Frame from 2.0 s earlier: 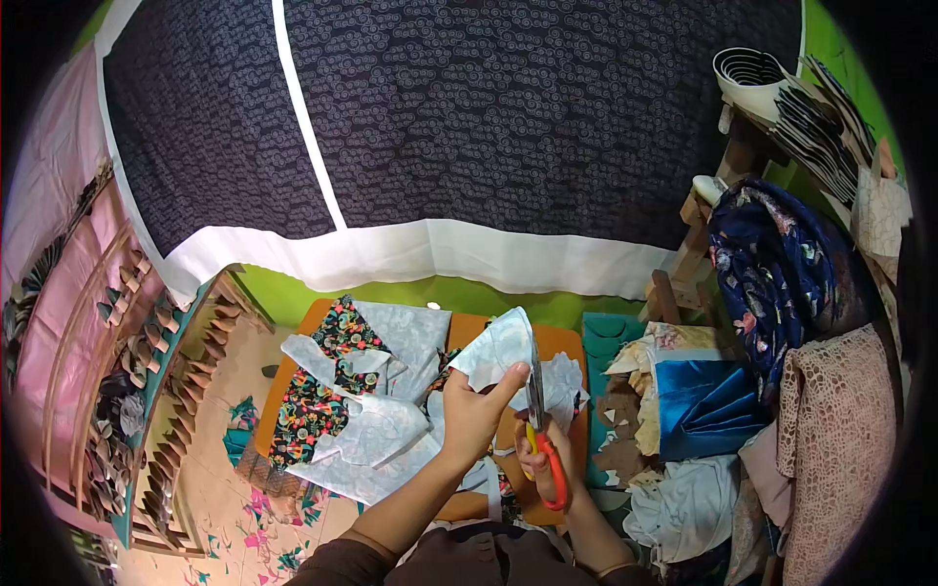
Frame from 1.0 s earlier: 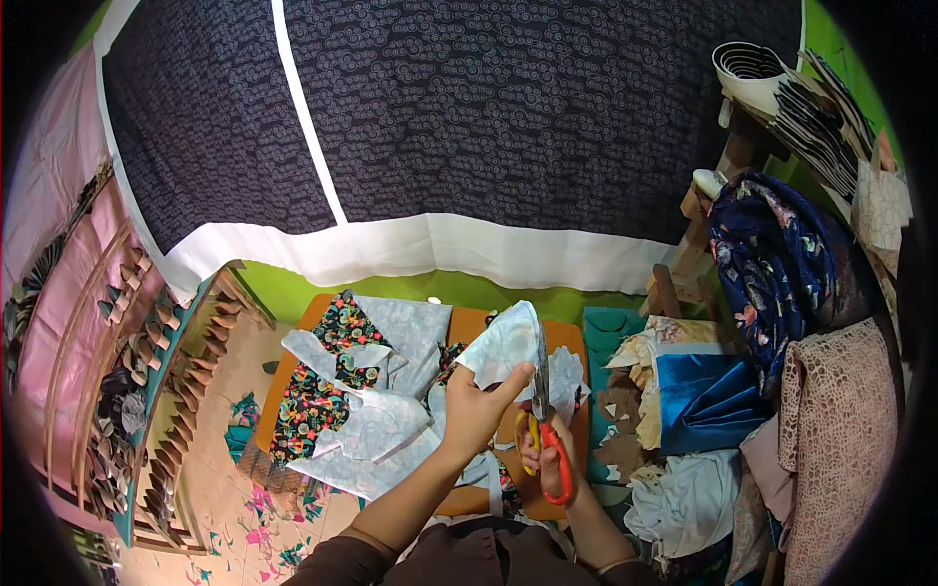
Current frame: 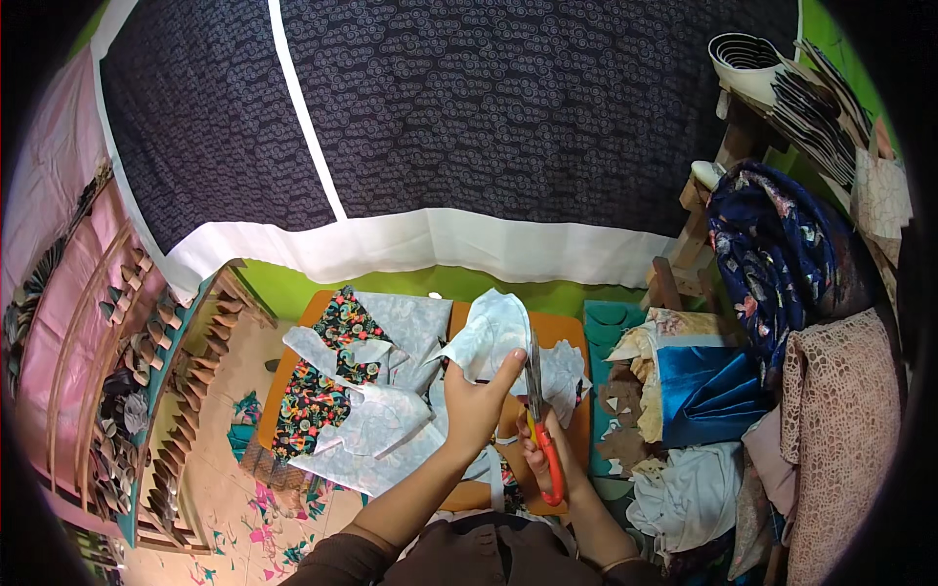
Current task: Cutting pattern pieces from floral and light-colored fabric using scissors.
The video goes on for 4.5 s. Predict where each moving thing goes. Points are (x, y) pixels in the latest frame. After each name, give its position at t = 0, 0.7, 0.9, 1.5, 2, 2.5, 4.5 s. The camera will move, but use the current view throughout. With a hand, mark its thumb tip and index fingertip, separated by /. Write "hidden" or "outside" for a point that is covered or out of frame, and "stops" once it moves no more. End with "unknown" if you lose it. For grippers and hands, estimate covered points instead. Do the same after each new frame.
folded pale blue fabric piece: (490, 334) (500, 339) (504, 342) (511, 344) (515, 341) (516, 341) (502, 344)
left hand: (517, 353)/(501, 333) (526, 358)/(508, 334) (534, 360)/(514, 338) (536, 365)/(515, 343) (540, 372)/(515, 343) (542, 375)/(515, 340) (530, 366)/(498, 341)
right hand: (520, 450)/(520, 404) (547, 451)/(523, 400) (544, 450)/(527, 396) (550, 454)/(527, 403) (528, 451)/(536, 397) (543, 446)/(532, 405) (545, 442)/(522, 408)

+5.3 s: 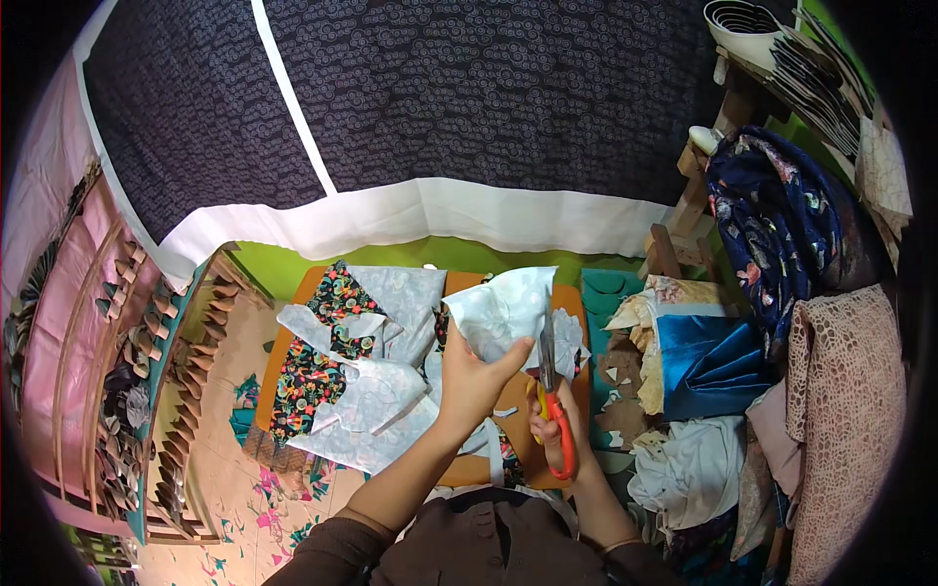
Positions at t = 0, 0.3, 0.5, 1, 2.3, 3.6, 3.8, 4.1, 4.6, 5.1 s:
right hand: (537, 419)/(530, 376) (545, 418)/(533, 370) (540, 410)/(537, 369) (558, 419)/(536, 373) (553, 437)/(522, 383) (550, 416)/(525, 388) (550, 420)/(527, 386) (554, 414)/(530, 387) (533, 421)/(531, 391) (539, 431)/(531, 394)

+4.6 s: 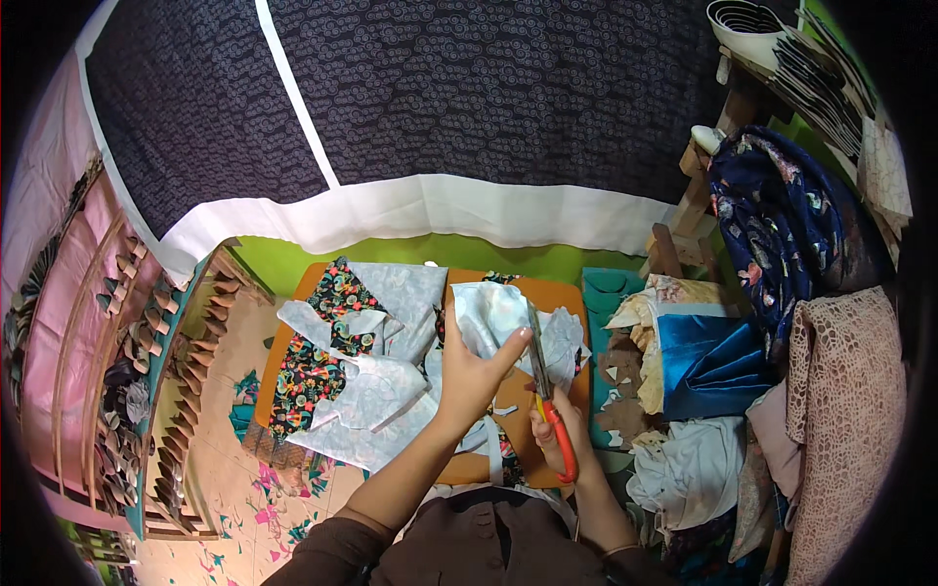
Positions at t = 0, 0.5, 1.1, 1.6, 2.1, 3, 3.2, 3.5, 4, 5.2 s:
left hand: (524, 333)/(488, 302) (525, 335)/(478, 292) (519, 342)/(466, 294) (515, 336)/(463, 285) (517, 340)/(455, 278) (508, 340)/(443, 281) (513, 345)/(451, 280) (510, 347)/(449, 281) (514, 353)/(460, 284) (511, 349)/(463, 286)
right hand: (533, 419)/(531, 389) (538, 428)/(531, 392) (546, 430)/(529, 397) (547, 441)/(528, 398) (543, 437)/(522, 391) (538, 423)/(521, 399) (538, 421)/(522, 398) (537, 409)/(520, 402) (550, 428)/(523, 399) (531, 413)/(521, 393)

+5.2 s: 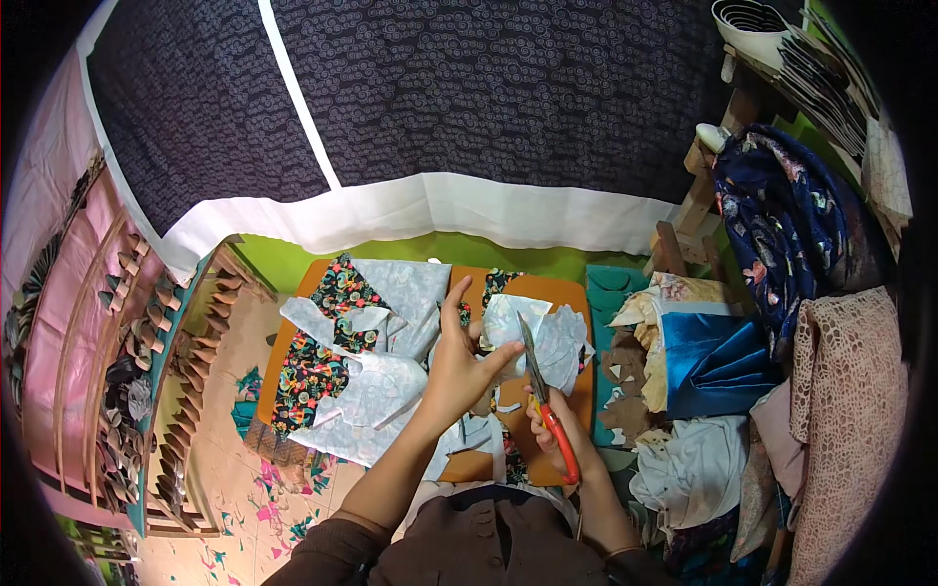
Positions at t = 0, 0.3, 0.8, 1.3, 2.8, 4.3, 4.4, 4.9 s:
scissors with red and yellow handles: (541, 397) (541, 397) (536, 398) (537, 400) (534, 394) (547, 378) (544, 370) (537, 339)
folded pale blue fabric piece: (510, 325) (502, 328) (503, 333) (496, 338) (497, 349) (497, 358) (495, 366) (498, 381)
left hand: (517, 346)/(469, 283) (516, 346)/(465, 282) (511, 345)/(473, 288) (509, 342)/(463, 283) (504, 336)/(454, 282) (497, 339)/(464, 287) (496, 340)/(469, 296) (469, 374)/(468, 347)
right hand: (536, 411)/(526, 391) (542, 432)/(526, 394) (540, 409)/(523, 400) (548, 423)/(521, 402) (542, 423)/(521, 394) (547, 402)/(532, 377) (527, 399)/(530, 369) (527, 372)/(524, 340)

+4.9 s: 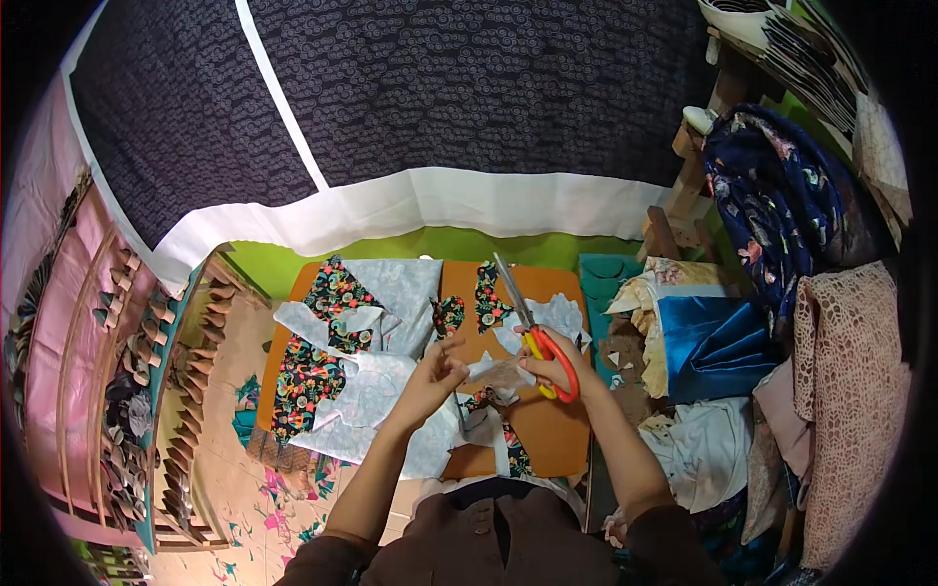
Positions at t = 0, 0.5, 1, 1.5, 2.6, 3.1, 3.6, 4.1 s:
scissors with red and yellow handles: (532, 330) (509, 355) (518, 332) (508, 366) (512, 387) stops
folded pale blue fabric piece: (495, 375) (527, 397) (482, 358) (440, 330) stops
left hand: (465, 369)/(463, 342) (508, 406)/(506, 405) (461, 359)/(475, 360) (458, 343)/(441, 336) (472, 350)/(386, 316) stops
right hand: (524, 363)/(519, 332) (519, 384)/(506, 357) (503, 361)/(516, 324) (499, 389)/(500, 367) (513, 410)/(496, 389) (518, 380)/(495, 387) (511, 409)/(494, 387) (529, 420)/(496, 389)

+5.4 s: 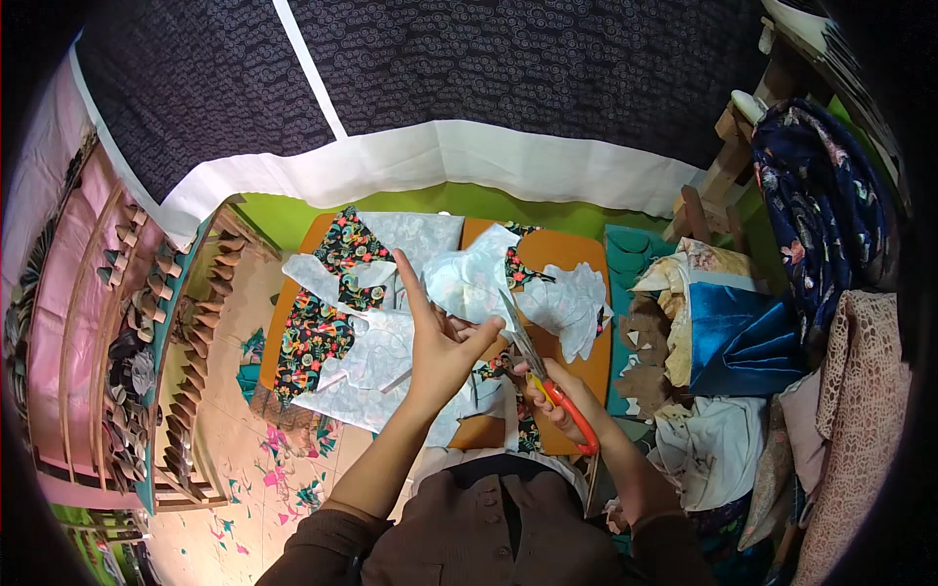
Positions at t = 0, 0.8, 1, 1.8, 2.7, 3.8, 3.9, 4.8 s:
scissors with red and yellow handles: (541, 374) (559, 383) (563, 384) (562, 388) (556, 387) (552, 389) (552, 388) (544, 380)
folded pale blue fabric piece: (471, 281) (497, 292) (509, 304) (506, 323) (502, 323) (506, 327) (507, 326) (517, 330)
left hand: (494, 317)/(390, 256) (511, 345)/(420, 251) (523, 356)/(434, 253) (512, 336)/(443, 262) (510, 337)/(442, 264) (516, 353)/(463, 270) (515, 349)/(464, 269) (515, 335)/(459, 286)
right hand: (549, 411)/(520, 370) (564, 398)/(535, 381) (572, 391)/(539, 385) (574, 426)/(545, 388) (564, 419)/(539, 388) (557, 419)/(536, 391) (555, 420)/(537, 390) (554, 411)/(529, 389)

